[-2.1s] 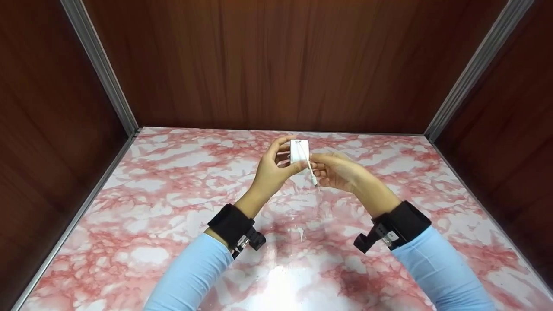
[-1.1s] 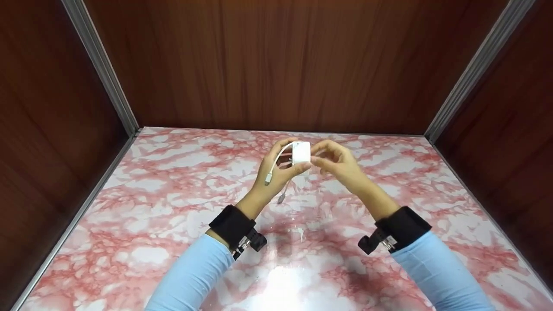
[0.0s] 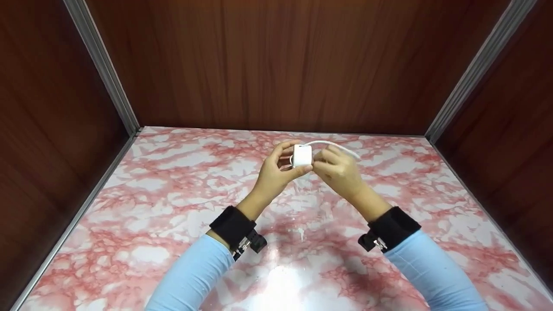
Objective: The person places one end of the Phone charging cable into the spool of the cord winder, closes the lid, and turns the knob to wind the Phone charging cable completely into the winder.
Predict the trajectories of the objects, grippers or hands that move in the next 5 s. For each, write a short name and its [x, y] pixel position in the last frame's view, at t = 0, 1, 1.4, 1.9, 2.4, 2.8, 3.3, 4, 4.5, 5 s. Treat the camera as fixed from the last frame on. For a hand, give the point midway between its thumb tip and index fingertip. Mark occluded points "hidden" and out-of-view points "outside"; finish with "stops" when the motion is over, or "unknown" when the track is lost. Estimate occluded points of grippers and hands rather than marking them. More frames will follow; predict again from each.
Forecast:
white phone charging cable: [313, 143] [303, 141] [301, 143] [303, 144] [303, 144] [299, 140] [301, 145] stops

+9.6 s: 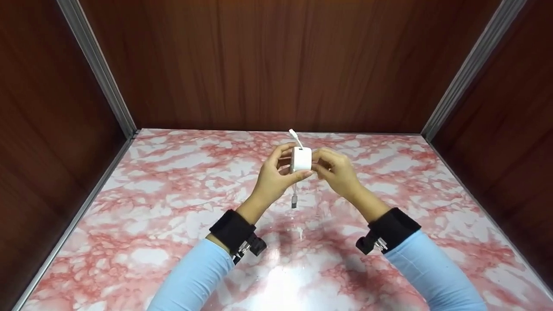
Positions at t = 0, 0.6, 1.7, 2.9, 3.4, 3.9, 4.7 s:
white phone charging cable: [299, 143] [294, 138] [294, 143] [290, 144] [294, 143] [280, 147] [282, 150]

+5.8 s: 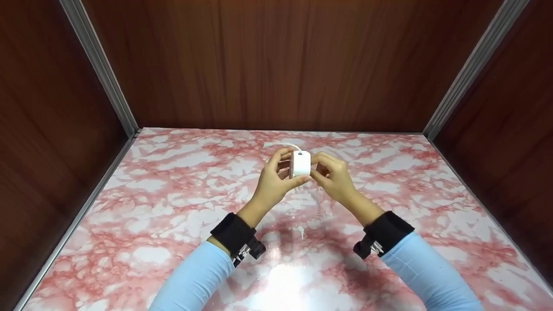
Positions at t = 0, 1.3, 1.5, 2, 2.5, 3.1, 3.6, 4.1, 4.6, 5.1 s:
white phone charging cable: [296, 147] [304, 157] [302, 153] [299, 153] [299, 154] [293, 148] [297, 152] stops

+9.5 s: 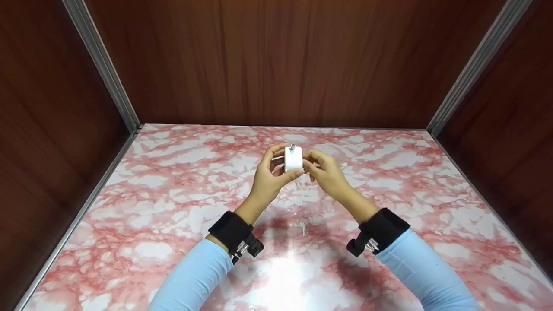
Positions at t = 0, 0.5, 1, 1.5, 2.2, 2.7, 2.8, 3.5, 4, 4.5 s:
left hand: [299, 155] [301, 161] [303, 164] [299, 159] [302, 160] [304, 165] [305, 166] [298, 156] [301, 157] [303, 160]

